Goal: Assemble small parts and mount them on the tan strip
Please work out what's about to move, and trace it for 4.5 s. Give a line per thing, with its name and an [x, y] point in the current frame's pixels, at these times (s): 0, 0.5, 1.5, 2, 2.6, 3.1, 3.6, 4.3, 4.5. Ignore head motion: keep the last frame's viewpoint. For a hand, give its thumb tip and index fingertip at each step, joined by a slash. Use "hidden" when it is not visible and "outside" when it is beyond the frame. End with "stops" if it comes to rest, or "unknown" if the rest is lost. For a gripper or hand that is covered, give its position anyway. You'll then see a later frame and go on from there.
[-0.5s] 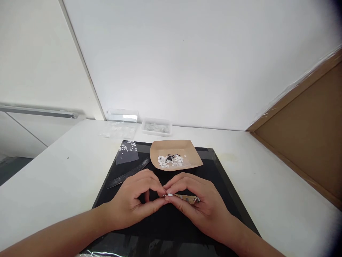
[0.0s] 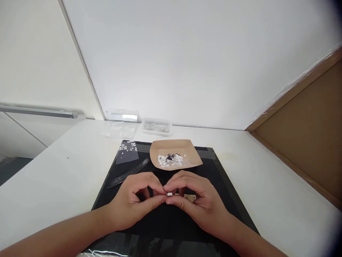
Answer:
small metal part with white tab: [169, 194] [172, 194] [170, 199] [168, 202] [167, 196] [165, 194] [166, 194] [166, 197] [166, 197]
left hand: [165, 198]/[165, 197] [161, 195]/[169, 191] [159, 201]/[172, 194] [159, 203]/[170, 199] [159, 200]/[165, 195] [159, 201]/[165, 193] [160, 198]/[165, 194] stops
right hand: [168, 199]/[165, 193] [172, 193]/[171, 196] [169, 203]/[171, 204] [169, 205]/[169, 204] [169, 199]/[165, 201] [167, 196]/[166, 197] [168, 198]/[166, 199] [169, 203]/[168, 201] [168, 203]/[168, 202]

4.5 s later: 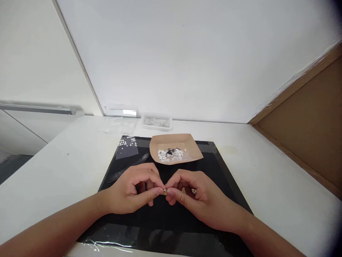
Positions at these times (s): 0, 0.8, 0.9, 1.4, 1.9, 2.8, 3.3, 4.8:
right hand: [167, 196]/[167, 195] [167, 195]/[167, 194] [167, 195]/[167, 194] [170, 191]/[166, 192] [172, 194]/[168, 188] [173, 194]/[171, 193] [170, 192]/[169, 194] [164, 188]/[165, 193]

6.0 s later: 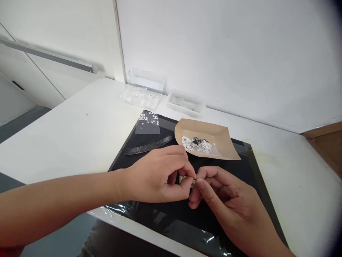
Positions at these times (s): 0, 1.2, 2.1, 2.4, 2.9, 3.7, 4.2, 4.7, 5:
small metal part with white tab: [194, 181] [192, 179] [190, 180] [190, 180] [196, 183] [202, 190] [208, 181] [219, 157] [221, 154]
left hand: [189, 182]/[192, 180] [188, 178]/[188, 181] [184, 180]/[185, 181] [185, 181]/[186, 181] [189, 189]/[193, 183] [205, 190]/[196, 191] [190, 170]/[190, 172] [185, 138]/[185, 139] [182, 140]/[190, 136]
right hand: [195, 181]/[195, 184] [193, 181]/[191, 183] [193, 181]/[189, 184] [194, 180]/[190, 184] [201, 177]/[196, 184] [207, 189]/[204, 191] [210, 181]/[200, 184] [224, 162]/[218, 157] [223, 158]/[220, 156]

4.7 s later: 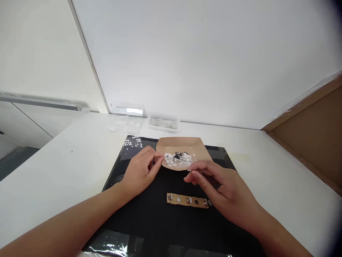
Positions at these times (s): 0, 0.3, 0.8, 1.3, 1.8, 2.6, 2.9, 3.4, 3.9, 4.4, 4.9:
small metal part with white tab: [190, 170] [192, 167] [196, 163] [196, 165] [196, 167] [196, 167] [196, 167] [197, 166] [197, 168] [198, 173] [201, 195]
left hand: [162, 158]/[164, 159] [161, 160]/[167, 155] [160, 159]/[161, 159] [158, 160]/[161, 161] [157, 162]/[159, 162] [156, 167]/[157, 164] [156, 166]/[157, 167] [154, 159]/[154, 162] [162, 157]/[165, 158] [156, 161]/[164, 157] [161, 179]/[167, 173]
right hand: [194, 174]/[190, 171] [194, 170]/[193, 169] [197, 165]/[196, 166] [196, 165]/[195, 166] [196, 166]/[195, 167] [196, 166]/[195, 167] [195, 166]/[195, 167] [198, 165]/[197, 166] [198, 169]/[198, 168] [199, 174]/[198, 175] [203, 193]/[202, 197]

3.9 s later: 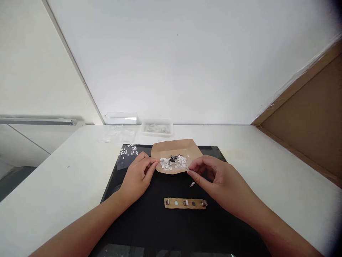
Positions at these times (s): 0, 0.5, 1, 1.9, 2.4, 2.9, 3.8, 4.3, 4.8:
small metal part with white tab: [190, 170] [191, 174] [196, 196] [194, 203] [194, 203] [195, 202] [193, 200] stops
left hand: [156, 162]/[160, 163] [152, 167]/[159, 163] [157, 184]/[162, 178] [169, 216]/[167, 195] [167, 210]/[166, 197] [167, 208]/[166, 199] stops
right hand: [190, 171]/[190, 169] [192, 175]/[191, 176] [197, 194]/[197, 198] [199, 204]/[198, 205] [204, 211]/[195, 193] [198, 202]/[197, 204] [213, 207]/[205, 193] [194, 213]/[192, 201] [191, 201]/[190, 208]

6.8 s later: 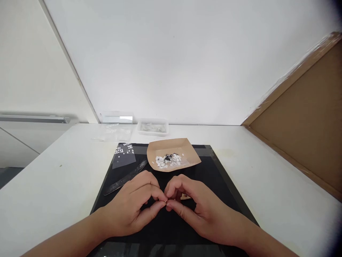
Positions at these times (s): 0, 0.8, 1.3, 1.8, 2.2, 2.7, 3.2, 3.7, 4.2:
small metal part with white tab: [167, 202] [167, 195] [162, 191] [163, 190] [162, 193] [161, 194] [160, 195] [161, 193] [164, 191]
left hand: [160, 202]/[166, 202] [158, 195]/[169, 194] [158, 192]/[163, 188] [159, 195]/[163, 192] [157, 198]/[161, 194] [156, 197]/[159, 195] [155, 198]/[159, 197] [157, 198]/[159, 197] [161, 197]/[163, 194]
right hand: [171, 203]/[169, 201] [170, 198]/[166, 198] [170, 194]/[166, 192] [170, 192]/[166, 192] [167, 193]/[165, 195] [167, 193]/[164, 196] [167, 195]/[163, 195] [166, 194]/[163, 194] [168, 193]/[165, 192]

